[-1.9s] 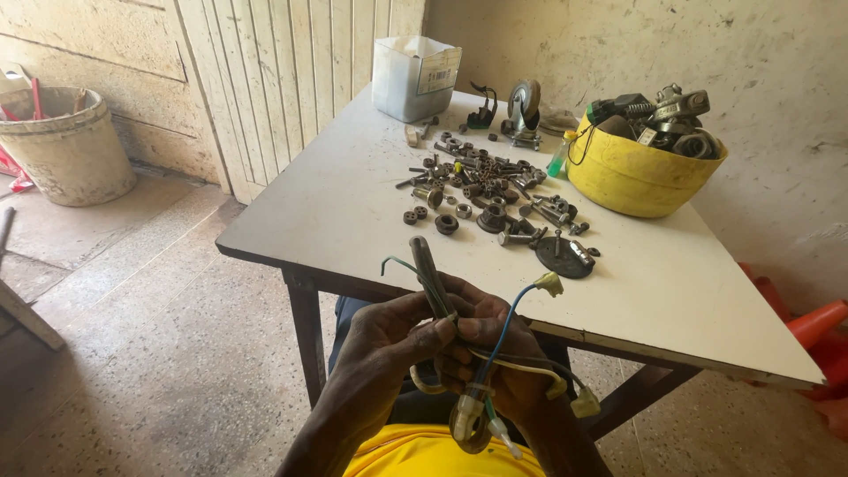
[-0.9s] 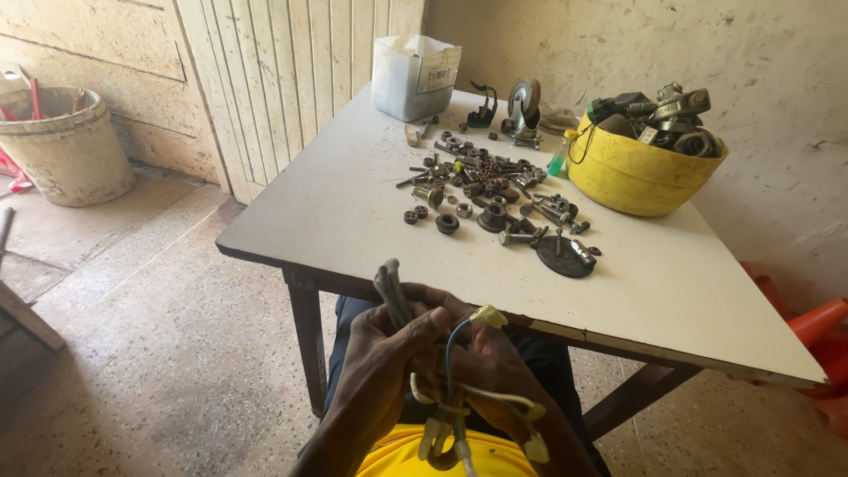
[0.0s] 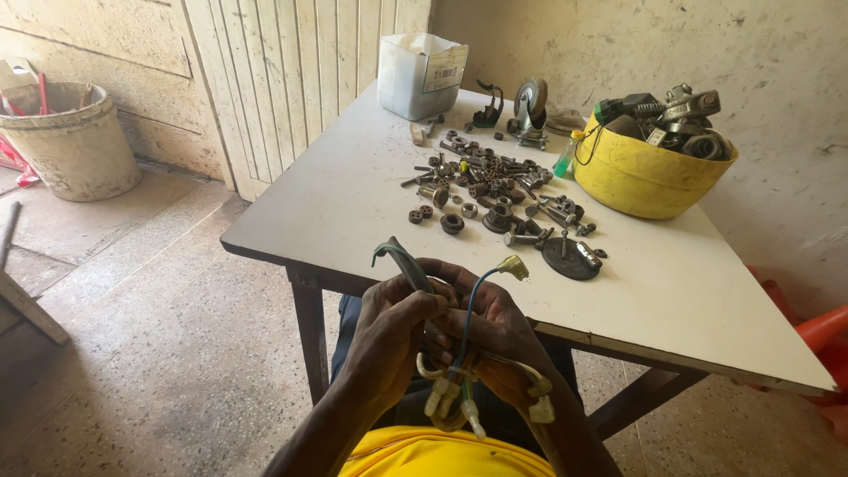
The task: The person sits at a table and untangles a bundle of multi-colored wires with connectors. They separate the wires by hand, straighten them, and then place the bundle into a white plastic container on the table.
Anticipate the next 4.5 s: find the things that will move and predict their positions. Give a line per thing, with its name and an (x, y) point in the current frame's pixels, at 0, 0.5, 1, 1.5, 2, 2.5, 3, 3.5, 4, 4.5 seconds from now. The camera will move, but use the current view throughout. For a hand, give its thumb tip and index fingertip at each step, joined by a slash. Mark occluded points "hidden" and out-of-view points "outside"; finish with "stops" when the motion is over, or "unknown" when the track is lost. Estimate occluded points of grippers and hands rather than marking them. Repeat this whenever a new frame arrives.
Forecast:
bundle of multi-colored wires with connectors: (450, 347) (460, 316) (473, 237) (531, 201) (516, 178) (509, 147) (495, 129) (474, 148) (472, 156) (473, 155)
left hand: (442, 301)/(453, 299) (458, 272)/(470, 269) (436, 209)/(440, 209) (407, 183)/(404, 173) (428, 156)/(424, 160) (440, 160)/(439, 152) (447, 134)/(449, 130) (459, 93)/(461, 107) (452, 105)/(451, 96) (451, 109)/(451, 94)
right hand: (439, 312)/(415, 265) (452, 278)/(430, 247) (462, 263)/(468, 210) (525, 161)/(525, 158) (519, 130)/(515, 153) (513, 121)/(508, 123) (498, 111)/(498, 109) (488, 170)/(483, 137) (484, 183)/(481, 152) (484, 180)/(481, 148)

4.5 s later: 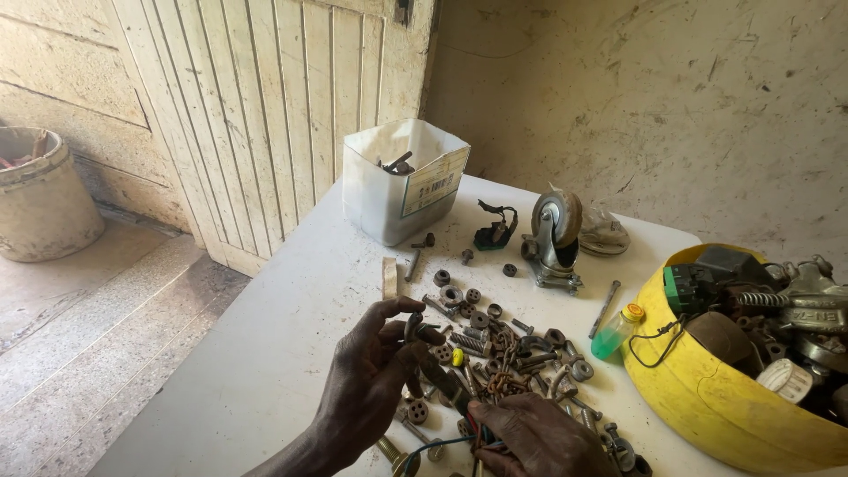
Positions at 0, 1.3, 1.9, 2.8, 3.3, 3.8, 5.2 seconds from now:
bundle of multi-colored wires with connectors: (461, 397) (426, 148) (418, 155) stops
flat beige rectangular piece: (390, 277) (390, 277) (390, 277) (389, 276) (399, 313) hidden (387, 312)
dark round metal nut: (441, 277) (441, 277) (441, 277) (441, 277) (441, 277) hidden (369, 323)
left hand: (421, 347)/(424, 315) (422, 130)/(415, 157) (442, 307)/(430, 322) (385, 311)/(386, 282) (380, 317)/(390, 313) (422, 304)/(429, 318) (368, 326)/(372, 305)
right hand: (476, 459)/(473, 404) (594, 456)/(589, 431) (595, 455)/(592, 433) (579, 427)/(588, 402) (585, 423)/(582, 414) (581, 429)/(575, 411) (447, 304)/(452, 293)

